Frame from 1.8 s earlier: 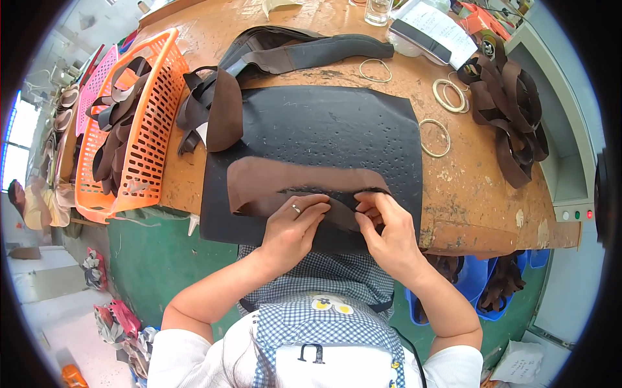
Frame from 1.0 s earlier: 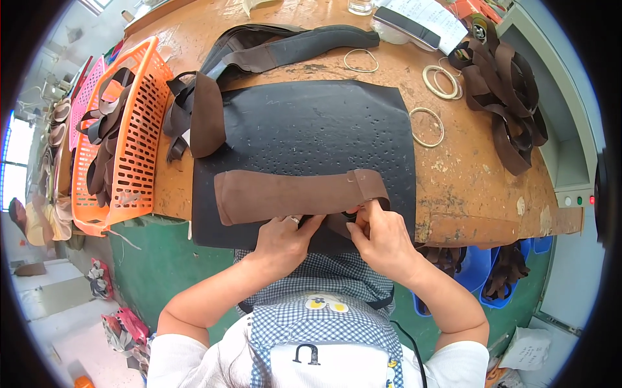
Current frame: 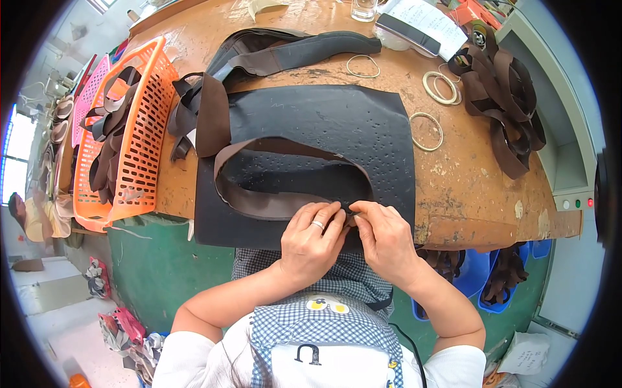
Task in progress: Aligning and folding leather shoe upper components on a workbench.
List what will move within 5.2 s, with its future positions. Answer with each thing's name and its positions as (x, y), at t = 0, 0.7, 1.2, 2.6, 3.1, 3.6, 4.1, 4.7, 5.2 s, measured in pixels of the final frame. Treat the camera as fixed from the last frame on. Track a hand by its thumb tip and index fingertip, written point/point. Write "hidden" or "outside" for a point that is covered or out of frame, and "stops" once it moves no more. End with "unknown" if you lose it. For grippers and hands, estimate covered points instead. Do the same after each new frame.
brown leather loop: (287, 202) (292, 215) (295, 220) (291, 208) (294, 210) (297, 207) stops
left hand: (338, 230)/(339, 210) (331, 249)/(336, 222) (339, 250)/(343, 220) (352, 235)/(353, 215) (351, 241)/(355, 228) (347, 243)/(357, 232) (360, 236)/(356, 227) (346, 218)/(340, 211) (350, 233)/(351, 224)
right hand: (359, 220)/(358, 210) (358, 221)/(364, 202) (361, 223)/(367, 203) (379, 236)/(373, 222) (378, 239)/(373, 227) (379, 241)/(372, 229) (378, 236)/(369, 229) (376, 240)/(365, 230) (375, 243)/(365, 232)

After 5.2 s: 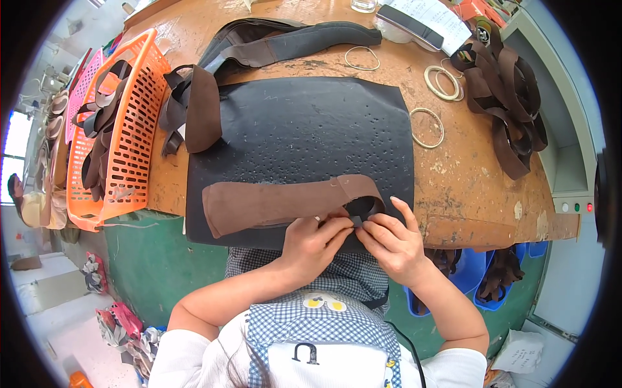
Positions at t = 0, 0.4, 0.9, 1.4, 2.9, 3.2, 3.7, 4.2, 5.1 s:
brown leather loop: (290, 201) (289, 207) (289, 204) (291, 208) (275, 175) (282, 141) (292, 128) (295, 127) (280, 163)
left hand: (345, 232)/(347, 223) (345, 230)/(350, 222) (346, 230)/(353, 222) (341, 238)/(353, 223) (345, 203)/(344, 197) (317, 177)/(329, 186) (312, 210)/(314, 199) (247, 174)/(260, 178) (248, 224)/(235, 203)
right hand: (371, 243)/(361, 231) (371, 245)/(361, 232) (370, 246)/(360, 233) (381, 243)/(375, 229) (387, 204)/(394, 199) (329, 206)/(334, 193) (383, 157)/(370, 166) (416, 125)/(386, 128) (289, 234)/(270, 212)

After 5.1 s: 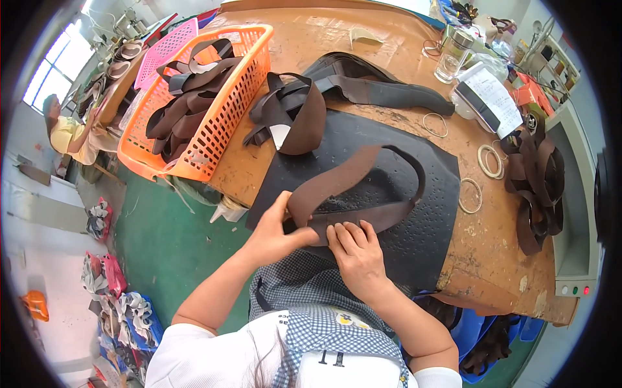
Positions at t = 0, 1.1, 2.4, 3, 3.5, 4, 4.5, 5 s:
brown leather loop: (355, 189) (391, 220) (381, 186) (376, 188) (384, 197) (503, 208) (553, 156) (553, 156)
left hand: (312, 231)/(305, 210) (314, 228)/(324, 218) (325, 243)/(325, 183) (339, 208)/(347, 215) (334, 218)/(336, 220) (372, 242)/(395, 216) (330, 190)/(331, 172) (334, 97)/(332, 90)
right hand: (340, 251)/(332, 227) (338, 248)/(332, 234) (344, 242)/(341, 233) (364, 247)/(380, 207) (368, 248)/(372, 217) (532, 166)/(529, 170) (506, 174)/(506, 165) (390, 229)/(389, 216)

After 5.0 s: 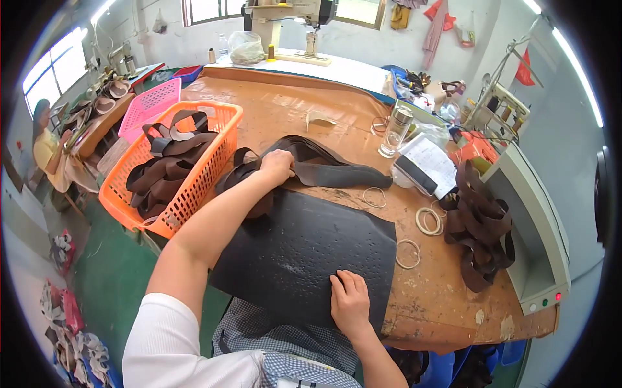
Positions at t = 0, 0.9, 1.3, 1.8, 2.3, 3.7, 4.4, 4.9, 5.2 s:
brown leather loop with white patch: (245, 179) (245, 179) (245, 179) (245, 179) (245, 179) (245, 179) (245, 179) (245, 179) (284, 229)
grey-brown leather strip: (316, 174) (347, 243) (369, 265) (376, 265) (368, 253) (369, 214) (358, 257) (364, 265) (366, 270)
grey-brown leather strip: hidden hidden hidden hidden (339, 215) (373, 202) stops
left hand: (290, 175)/(289, 168) (314, 259)/(327, 243) (362, 262)/(368, 249) (361, 255)/(357, 250) (362, 234)/(351, 232) (324, 226)/(323, 208) (334, 293)/(328, 292) (324, 287)/(325, 297) (324, 275)/(323, 265)
right hand: (335, 288)/(334, 277) (387, 232)/(376, 232) (383, 249)/(371, 247) (367, 275)/(372, 249) (364, 269)/(368, 253) (429, 229)/(416, 218) (336, 295)/(336, 290) (334, 303)/(337, 291) (340, 304)/(343, 294)

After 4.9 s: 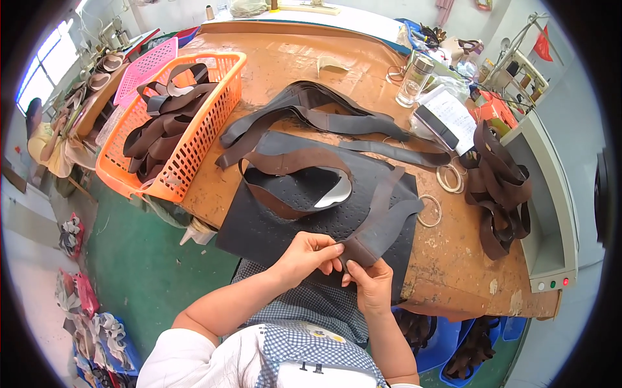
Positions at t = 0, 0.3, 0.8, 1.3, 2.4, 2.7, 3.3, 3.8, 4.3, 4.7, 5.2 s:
brown leather loop with white patch: (295, 180) (296, 181) (305, 183) (312, 191) (321, 218) (329, 209) (335, 213) (334, 212) (334, 213) (360, 232) (356, 243)
grey-brown leather strip: (382, 221) (384, 227) (385, 222) (392, 223) (346, 233) (352, 239) (351, 244) (351, 245) (349, 244) (351, 252) (349, 259)
left hand: (340, 246)/(341, 257) (340, 232)/(340, 221) (325, 225)/(328, 220) (344, 248)/(342, 226) (316, 254)/(320, 241) (321, 261)/(328, 247) (325, 256)/(327, 242) (327, 258)/(331, 240) (324, 255)/(325, 246) (324, 260)/(321, 253) (319, 263)/(321, 252)
right hand: (350, 263)/(353, 250) (357, 265)/(360, 254) (353, 258)/(357, 249) (367, 252)/(370, 242) (345, 240)/(339, 221) (347, 246)/(342, 227) (351, 256)/(344, 234) (348, 258)/(343, 237) (344, 259)/(342, 238) (350, 264)/(376, 239) (362, 285)/(364, 244)

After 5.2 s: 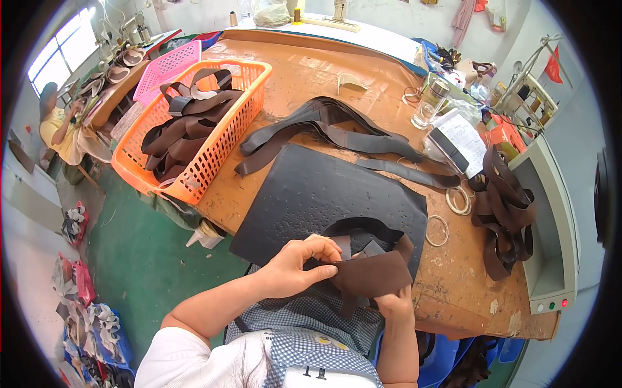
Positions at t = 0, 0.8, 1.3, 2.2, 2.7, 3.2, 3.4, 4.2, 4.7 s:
brown leather loop with white patch: (369, 257) (362, 249) (356, 242) (355, 239) (350, 240) stops
grey-brown leather strip: (362, 272) (365, 268) (356, 258) (352, 257) (352, 262) (360, 259) (355, 266) (356, 268) (352, 270)
left hand: (333, 273)/(336, 263) (337, 278)/(344, 262) (335, 270)/(335, 258) (334, 272)/(344, 251) (336, 265)/(333, 257) (336, 270)/(335, 261) (337, 273)/(335, 264) (334, 277)/(336, 265) (334, 274)/(334, 269)
right hand: (371, 297)/(375, 259) (367, 260)/(374, 246) (353, 262)/(360, 242) (357, 257)/(363, 244) (368, 254)/(372, 244) (350, 261)/(355, 253) (365, 256)/(370, 244) (368, 256)/(376, 249) (370, 257)/(375, 247)

